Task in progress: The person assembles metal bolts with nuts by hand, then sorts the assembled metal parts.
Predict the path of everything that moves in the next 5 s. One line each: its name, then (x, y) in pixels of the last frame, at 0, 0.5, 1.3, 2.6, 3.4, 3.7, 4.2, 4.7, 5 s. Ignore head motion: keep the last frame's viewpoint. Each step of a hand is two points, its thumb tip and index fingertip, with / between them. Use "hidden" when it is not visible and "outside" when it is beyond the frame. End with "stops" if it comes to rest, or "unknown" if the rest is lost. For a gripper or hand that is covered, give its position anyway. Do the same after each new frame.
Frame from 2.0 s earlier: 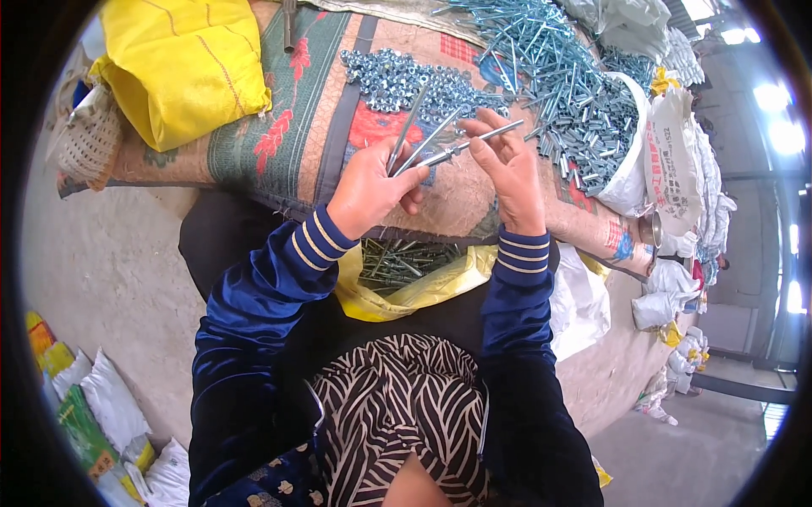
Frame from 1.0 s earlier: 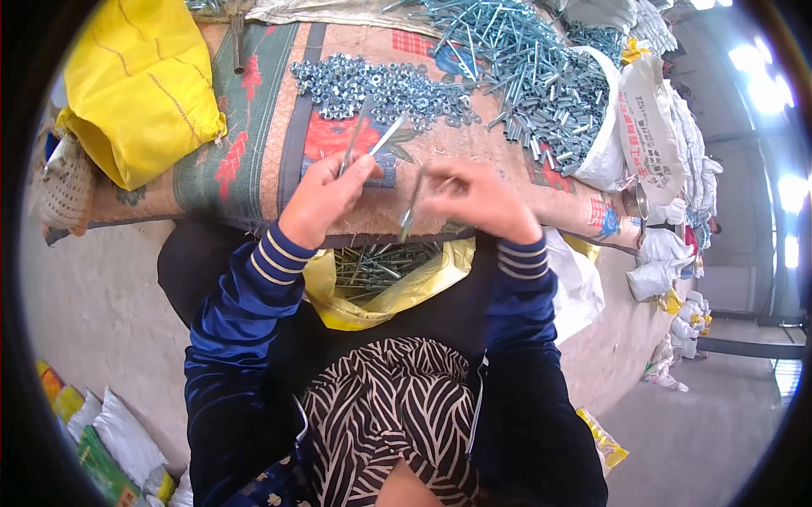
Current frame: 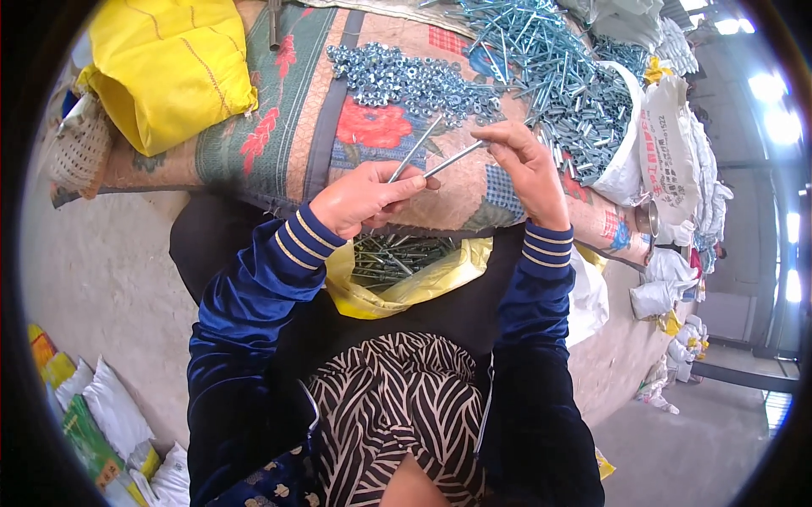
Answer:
long steel bolt: (452, 160) (452, 190) (429, 164) (434, 141) (432, 130) (438, 145) (456, 141) stops
long steel bolt: (415, 150) (425, 170) (387, 111) (387, 128) (381, 120) (388, 127) (399, 131) stops
short metal sleeve: hidden (496, 173) (406, 172) hidden hidden hidden (426, 161) (421, 152) (420, 152)
small steel nut: hidden hidden hidden hidden (463, 111) (465, 131) (448, 146) (441, 144) (440, 144)
left hand: (424, 181)/(434, 190) (427, 207)/(423, 211) (389, 134)/(408, 159) (407, 158)/(411, 166) (401, 152)/(405, 158) (408, 155)/(411, 164) (414, 163)/(413, 187) (412, 159)/(408, 160) (411, 161)/(406, 160)
right hand: (492, 147)/(480, 132) (497, 179)/(488, 163) (450, 146)/(441, 134) (474, 121)/(468, 110) (469, 109)/(466, 105) (468, 129)/(468, 117) (461, 122)/(445, 121) (463, 128)/(461, 136) (464, 121)/(458, 119)

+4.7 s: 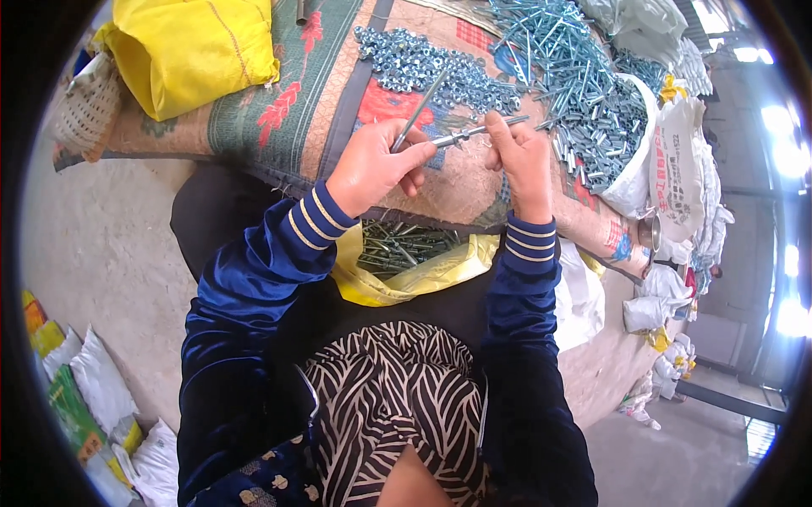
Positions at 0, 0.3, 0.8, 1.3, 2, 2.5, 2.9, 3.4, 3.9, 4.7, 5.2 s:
long steel bolt: (419, 112) (419, 114) (422, 116) (443, 151) (456, 132) (469, 152) (450, 117) (435, 101) (435, 100) (461, 140) (451, 116)
short metal sleeve: hidden hidden hidden hidden (528, 132) (460, 156) hidden hidden hidden hidden hidden
small steel washer: hidden hidden hidden hidden hidden hidden hidden hidden (515, 145) (495, 127) (429, 135)
left hand: (433, 148)/(429, 148) (433, 150)/(426, 148) (432, 148)/(427, 150) (428, 156)/(418, 153) (433, 157)/(443, 163) (444, 164)/(448, 170) (418, 134)/(422, 144) (406, 122)/(414, 132) (408, 122)/(418, 130) (427, 156)/(427, 159) (418, 137)/(421, 141)
right hand: (486, 123)/(482, 131) (488, 116)/(480, 114) (481, 119)/(480, 111) (460, 141)/(454, 142) (535, 140)/(535, 128) (482, 155)/(479, 140) (521, 122)/(526, 117) (479, 117)/(481, 108) (519, 145)/(521, 141) (502, 129)/(500, 115) (477, 120)/(483, 109)

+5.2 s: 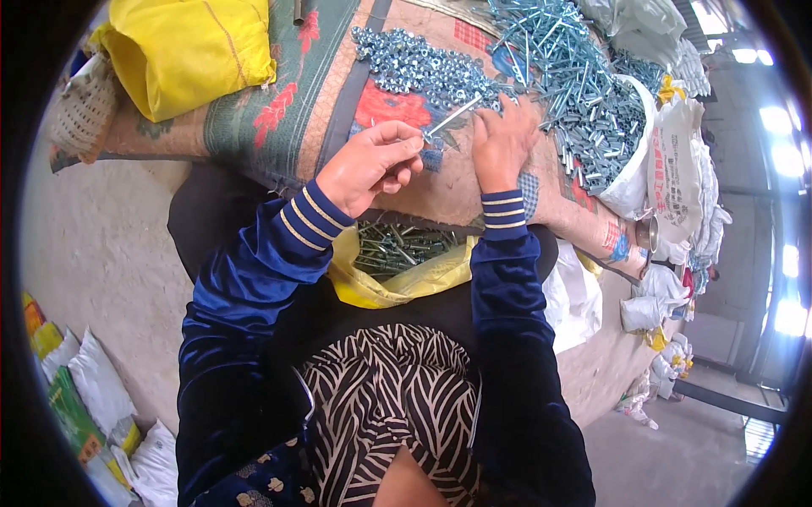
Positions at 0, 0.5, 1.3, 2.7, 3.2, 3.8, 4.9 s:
long steel bolt: (450, 118) (462, 148) (465, 145) (474, 140) (409, 216) hidden hidden
small steel washer: (428, 137) (433, 161) hidden (449, 151) hidden hidden hidden
small steel nut: hidden (494, 137) (451, 148) (456, 148) hidden hidden hidden
left hand: (417, 139)/(420, 143) (423, 161)/(426, 163) (424, 146)/(431, 142) (429, 167)/(413, 170) (394, 228)/(381, 215) (483, 114)/(472, 118) (511, 60)/(502, 26)
right hand: (476, 121)/(482, 110) (502, 140)/(502, 129) (463, 142)/(458, 141) (477, 129)/(475, 121) (550, 138)/(546, 135) (552, 140)/(559, 132) (560, 150)/(558, 142)

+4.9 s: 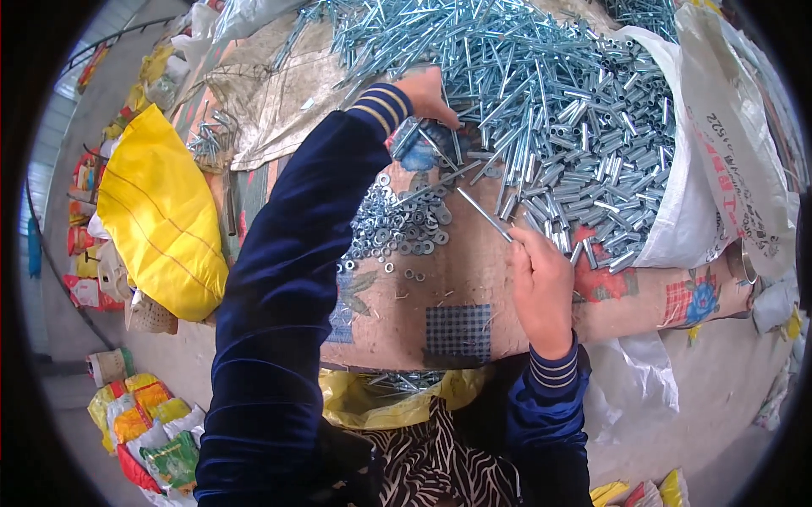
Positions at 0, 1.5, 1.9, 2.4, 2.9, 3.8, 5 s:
bunch of long steel bolts: hidden (363, 163) (370, 157) (314, 196) (327, 237) (323, 322) (371, 198)
small handful of steel bolts: (486, 215) (549, 230) (497, 189) (430, 228) (457, 204) (359, 337) (485, 179)
left hand: (452, 125)/(429, 83) (398, 142)/(387, 151) (396, 136)/(384, 148) (334, 159)/(324, 175) (339, 210)/(352, 217) (357, 315)/(351, 323) (384, 201)/(409, 195)
right hand: (520, 246)/(515, 234) (556, 218)/(540, 207) (490, 207)/(495, 208) (437, 191)/(467, 200) (451, 209)/(475, 213) (374, 292)/(316, 273) (455, 204)/(447, 204)

